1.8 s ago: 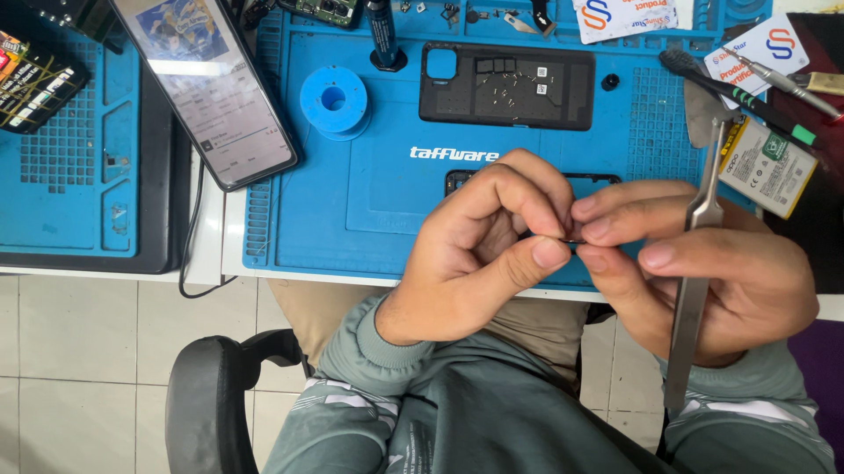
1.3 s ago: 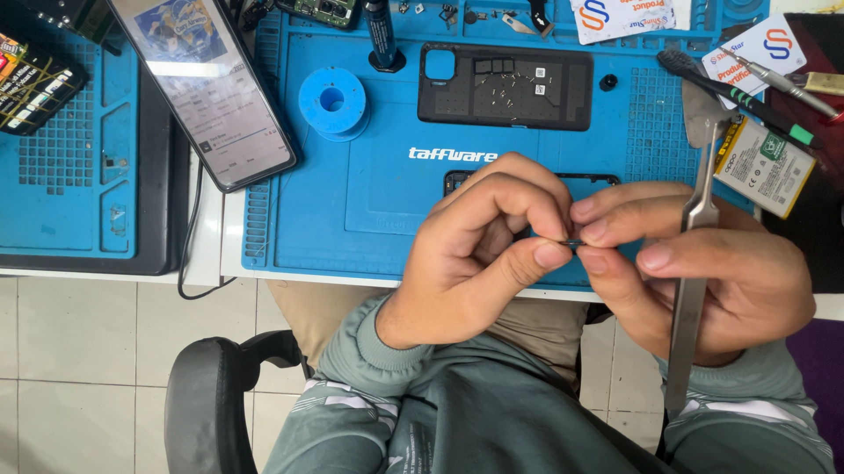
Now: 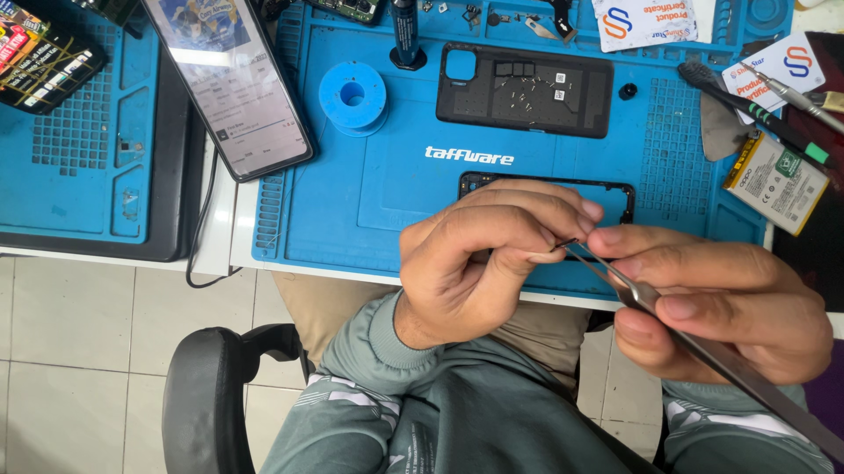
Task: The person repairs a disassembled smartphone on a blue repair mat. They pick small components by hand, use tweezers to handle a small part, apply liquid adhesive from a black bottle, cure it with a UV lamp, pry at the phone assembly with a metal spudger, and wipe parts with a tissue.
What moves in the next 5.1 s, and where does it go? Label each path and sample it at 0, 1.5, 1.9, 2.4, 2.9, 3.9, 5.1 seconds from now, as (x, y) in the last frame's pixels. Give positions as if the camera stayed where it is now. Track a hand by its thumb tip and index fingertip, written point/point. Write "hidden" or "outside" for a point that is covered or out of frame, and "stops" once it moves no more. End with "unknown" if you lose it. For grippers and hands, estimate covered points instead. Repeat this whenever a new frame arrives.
metal tweezers: (712, 353) (729, 349) (724, 349) (720, 343) (664, 247) (496, 304) hidden
tiny thin phone component: (564, 245) (572, 248) (581, 257) (578, 250) hidden hidden (118, 221)
left hand: (546, 243)/(544, 233) (555, 247)/(549, 235) (562, 269)/(554, 259) (555, 259)/(547, 259) (505, 219)/(500, 220) (77, 258)/(77, 260) (95, 238)/(82, 238)
right hand: (622, 316)/(669, 291) (651, 309)/(702, 289) (651, 312)/(690, 287) (641, 318)/(657, 261) (621, 193)/(627, 180) outside (143, 209)/(139, 207)

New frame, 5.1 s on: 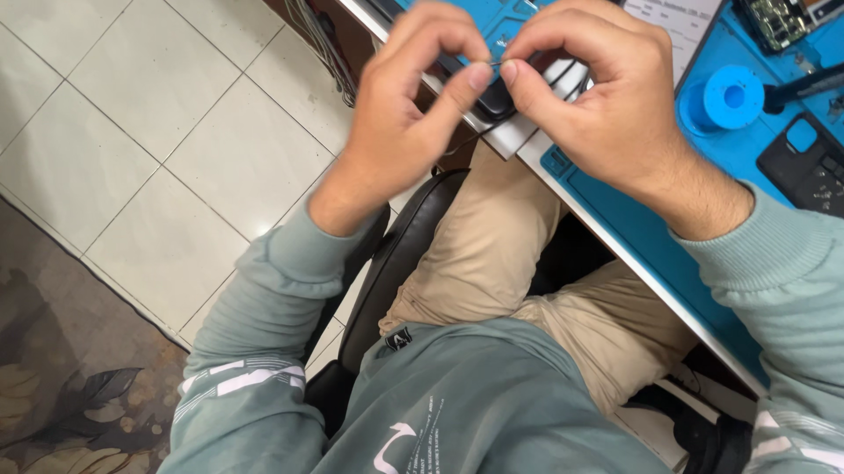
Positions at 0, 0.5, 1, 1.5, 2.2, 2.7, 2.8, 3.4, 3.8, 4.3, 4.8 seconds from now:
tiny thin phone component: (494, 63) (471, 31) (468, 26) (467, 35) (471, 29) hidden hidden hidden hidden hidden hidden
gray dome-shaped UV lamp: hidden hidden outside outside (437, 6) (440, 51) (467, 107) (500, 146) (501, 144) (501, 147) (495, 141)
right hand: (520, 69)/(522, 65) (485, 34)/(487, 24) (483, 29)/(483, 23) (484, 38)/(484, 35) (489, 36)/(481, 19) (513, 90)/(508, 72) (545, 146)/(538, 123) (552, 197)/(561, 177) (552, 197)/(555, 174) (547, 181)/(548, 164) (544, 183)/(549, 164)

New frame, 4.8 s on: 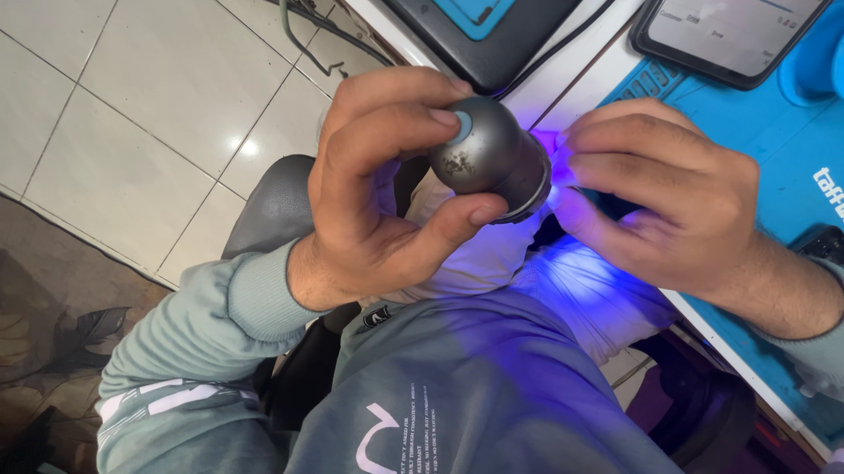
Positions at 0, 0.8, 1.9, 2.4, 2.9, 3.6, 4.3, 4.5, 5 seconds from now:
tiny thin phone component: hidden hidden (545, 129) outside outside outside outside outside (843, 280)
right hand: (557, 189)/(568, 167) (557, 193)/(568, 172) (569, 138)/(587, 129) outside outside outside outside (841, 302)/outside outside

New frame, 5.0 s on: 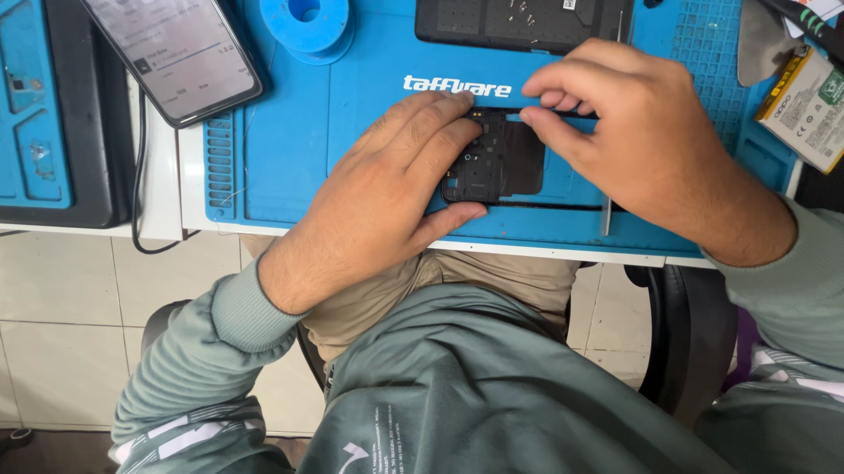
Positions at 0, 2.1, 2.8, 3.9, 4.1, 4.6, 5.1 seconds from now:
metal tweezers: (607, 211) hidden (706, 91) (823, 114) (785, 81) outside (758, 136)
opened phone assembly with exposed circuit boards: hidden hidden (482, 146) (571, 116) (555, 163) (572, 133) (562, 139)
right hand: (522, 120)/(537, 99) (838, 17)/outside (672, 126)/(687, 79) (710, 58)/(735, 49) (698, 55)/(704, 42) outside/(745, 40) (586, 203)/(740, 33)

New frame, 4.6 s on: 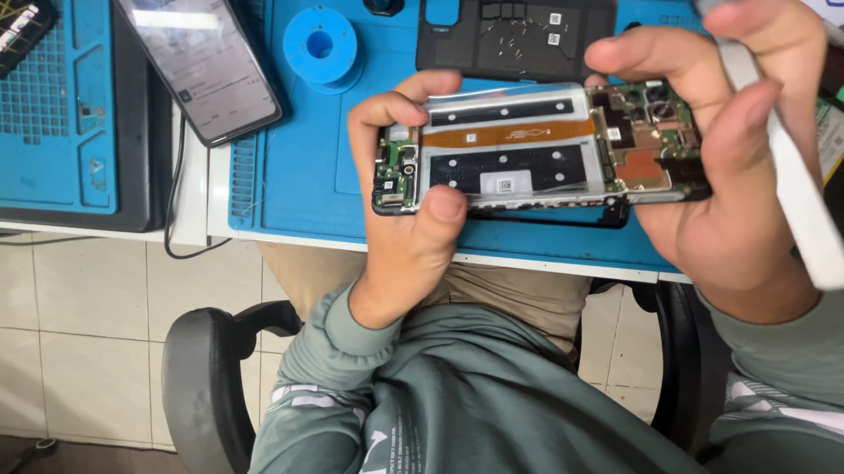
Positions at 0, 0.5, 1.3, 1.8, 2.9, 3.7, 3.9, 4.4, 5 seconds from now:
metal tweezers: (781, 151) (698, 147) (772, 178) (740, 192) outside (785, 281) (780, 246) (813, 314) (788, 263)
opened phone assembly with exposed circuit boards: (538, 147) (530, 153) (545, 146) (518, 133) (432, 117) (454, 115) (462, 119) (452, 120) (466, 122)
black brush with green grip: (746, 33) (746, 33) (746, 33) (746, 33) outside (696, 185) (636, 180) (756, 202) (631, 181)
left hand: (452, 203)/(419, 131) (484, 203)/(420, 132) (543, 192)/(383, 67) (526, 191)/(374, 76) (417, 154)/(314, 72) (460, 144)/(319, 79) (463, 147)/(324, 79) (449, 155)/(317, 81) (462, 154)/(326, 81)
right hand: (772, 108)/(690, 66) (558, 212)/(675, 59) (657, 210)/(737, 102) (622, 211)/(716, 127) (835, 62)/outside (688, 204)/(768, 253) (661, 209)/(736, 241) (761, 234)/(778, 221) (681, 209)/(712, 233)

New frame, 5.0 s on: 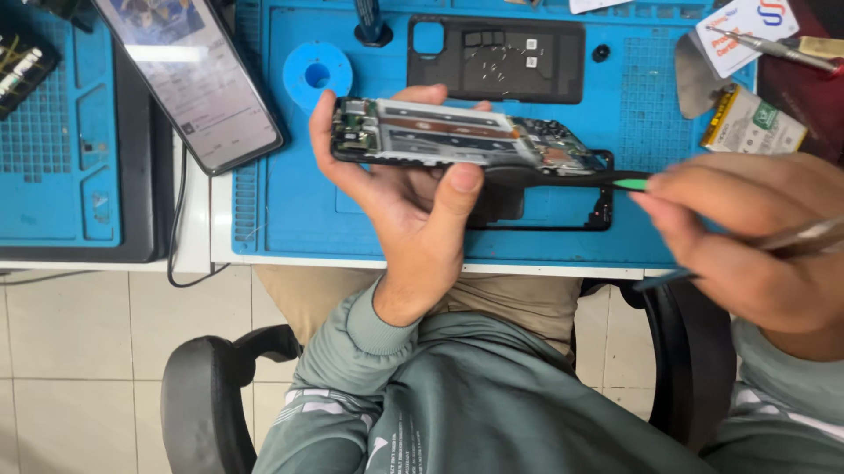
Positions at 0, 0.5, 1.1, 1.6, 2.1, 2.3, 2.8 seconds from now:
metal tweezers: (765, 246) (769, 256) (789, 299) (742, 240) (782, 291) (720, 301) (727, 287)
opened phone assembly with exposed circuit boards: (468, 137) (458, 138) (453, 140) (460, 144) (456, 194) (470, 201) (479, 210)
black brush with green grip: (620, 182) (613, 187) (749, 191) (610, 186) (713, 192) (597, 261) (622, 215)
left hand: (467, 166)/(334, 106) (454, 162)/(330, 106) (444, 173)/(328, 111) (456, 177)/(324, 106) (448, 146)/(479, 123) (473, 168)/(486, 122) (484, 179)/(499, 129)
right hand: (666, 205)/(696, 224) (671, 217)/(695, 234) (756, 221)/(776, 221) (655, 214)/(684, 223) (720, 213)/(739, 216) (625, 262)/(690, 283) (633, 248)/(697, 272)

